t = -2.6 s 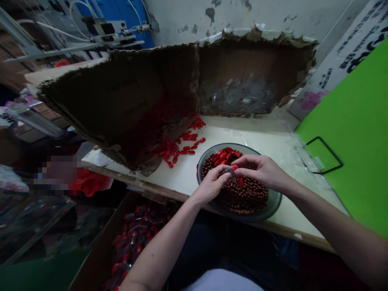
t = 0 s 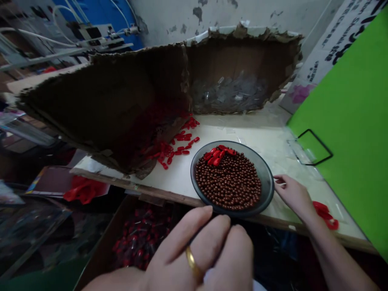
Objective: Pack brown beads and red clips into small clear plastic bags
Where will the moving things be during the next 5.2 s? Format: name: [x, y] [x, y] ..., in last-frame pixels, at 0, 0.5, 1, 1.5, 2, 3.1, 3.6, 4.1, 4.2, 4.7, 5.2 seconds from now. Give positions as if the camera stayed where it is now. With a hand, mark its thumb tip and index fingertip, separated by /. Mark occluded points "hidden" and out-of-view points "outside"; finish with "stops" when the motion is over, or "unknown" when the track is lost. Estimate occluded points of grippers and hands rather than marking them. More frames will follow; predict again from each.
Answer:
small clear plastic container: hidden hidden [241, 170] [227, 177] [232, 166] [229, 167] [230, 161] [228, 165] [227, 165] stops
right hand: [272, 181]/[273, 178] [270, 182]/[270, 183] [249, 170]/[243, 167] [228, 180]/[225, 180] [233, 172]/[231, 163] [231, 174]/[228, 166] [232, 170]/[231, 156] [229, 173]/[228, 157] [230, 172]/[229, 157] [235, 169]/[231, 159] [236, 165]/[230, 159]

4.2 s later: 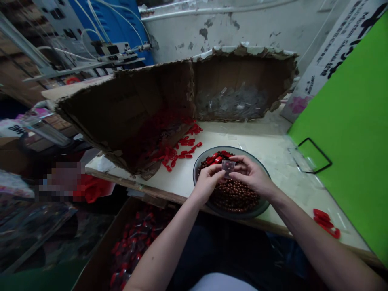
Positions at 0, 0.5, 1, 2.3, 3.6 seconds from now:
small clear plastic container: [228, 167] [229, 169] [229, 170] [219, 167] [223, 177]
red plastic flip cap: hidden hidden hidden [233, 161] [230, 176]
left hand: [228, 171]/[230, 167] [231, 178]/[233, 168] [231, 175]/[232, 169] [219, 167]/[220, 163] [226, 178]/[229, 176]
right hand: [231, 173]/[230, 160] [235, 170]/[232, 161] [236, 166]/[230, 162] [237, 173]/[231, 157] [238, 188]/[227, 167]

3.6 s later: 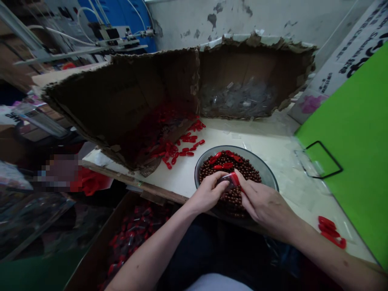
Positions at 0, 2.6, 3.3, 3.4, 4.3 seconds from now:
left hand: [231, 182]/[234, 179] [137, 196]/[134, 190] [212, 173]/[217, 163] [213, 174]/[218, 163] [229, 181]/[236, 171]
right hand: [242, 193]/[233, 170] [267, 174]/[267, 176] [240, 179]/[240, 183] [235, 183]/[233, 187] [237, 182]/[236, 173]

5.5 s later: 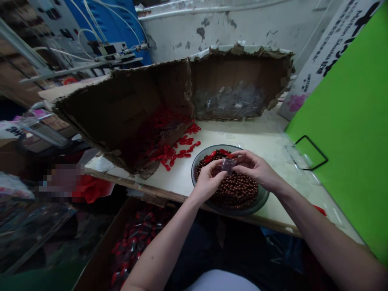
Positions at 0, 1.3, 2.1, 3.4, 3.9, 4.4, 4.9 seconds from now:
small clear plastic container: [228, 166] [227, 175] [226, 171] [220, 165] [226, 171] [226, 173] [221, 177]
red plastic flip cap: hidden hidden hidden [236, 159] [235, 170] [234, 173] [229, 176]
left hand: [229, 172]/[228, 161] [226, 180]/[230, 170] [224, 179]/[227, 166] [221, 171]/[220, 161] [228, 177]/[228, 168] [225, 179]/[229, 169] [227, 181]/[227, 175]
right hand: [234, 169]/[231, 157] [234, 180]/[237, 177] [234, 176]/[236, 172] [240, 159]/[237, 156] [234, 167]/[229, 163] [233, 172]/[228, 167] [227, 173]/[220, 167]

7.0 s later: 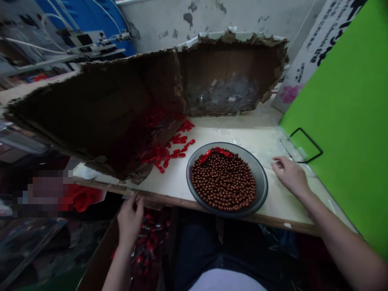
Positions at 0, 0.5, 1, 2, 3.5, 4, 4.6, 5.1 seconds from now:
small clear plastic container: hidden [230, 172] [225, 167] [228, 168] [217, 166] [209, 159] stops
red plastic flip cap: hidden hidden hidden hidden hidden [223, 152] [227, 155] [227, 162]
left hand: [144, 199]/[143, 193] [205, 169]/[210, 162] [202, 170]/[208, 163] [222, 174]/[221, 160] [215, 171]/[217, 160] [212, 165]/[209, 157] [211, 161]/[209, 160] [209, 162]/[209, 160]
right hand: [272, 163]/[273, 158] [230, 168]/[225, 170] [228, 167]/[225, 169] [231, 170]/[227, 162] [233, 172]/[232, 169] [225, 155]/[224, 151] [229, 157]/[225, 158] [229, 163]/[227, 159]

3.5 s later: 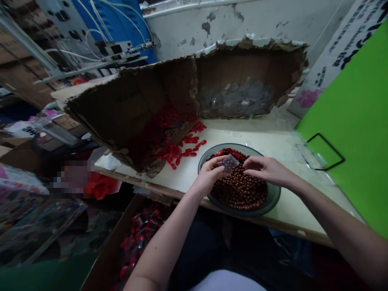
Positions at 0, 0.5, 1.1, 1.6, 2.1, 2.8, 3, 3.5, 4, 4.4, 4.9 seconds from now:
small clear plastic container: [230, 163] [222, 157] [224, 159] [223, 159] [229, 161] [228, 162] [230, 163] [230, 164] [236, 174] [239, 181] [202, 170]
red plastic flip cap: hidden [234, 153] [239, 154] [239, 161] [237, 148] [233, 152] [233, 153] [233, 156] [246, 169] [248, 181] [209, 169]
left hand: [228, 168]/[229, 158] [224, 163]/[221, 155] [224, 159]/[221, 158] [222, 159]/[222, 158] [229, 161]/[227, 160] [231, 161]/[231, 161] [231, 162]/[232, 159] [231, 161]/[234, 160] [239, 168]/[240, 172] [245, 168]/[243, 182] [203, 163]/[204, 171]
right hand: [244, 171]/[244, 169] [236, 156]/[235, 153] [241, 156]/[237, 157] [242, 162]/[239, 158] [242, 151]/[238, 150] [237, 158]/[233, 150] [238, 161]/[233, 151] [241, 161]/[233, 153] [245, 142]/[237, 144] [246, 152]/[228, 160] [289, 150]/[267, 152]

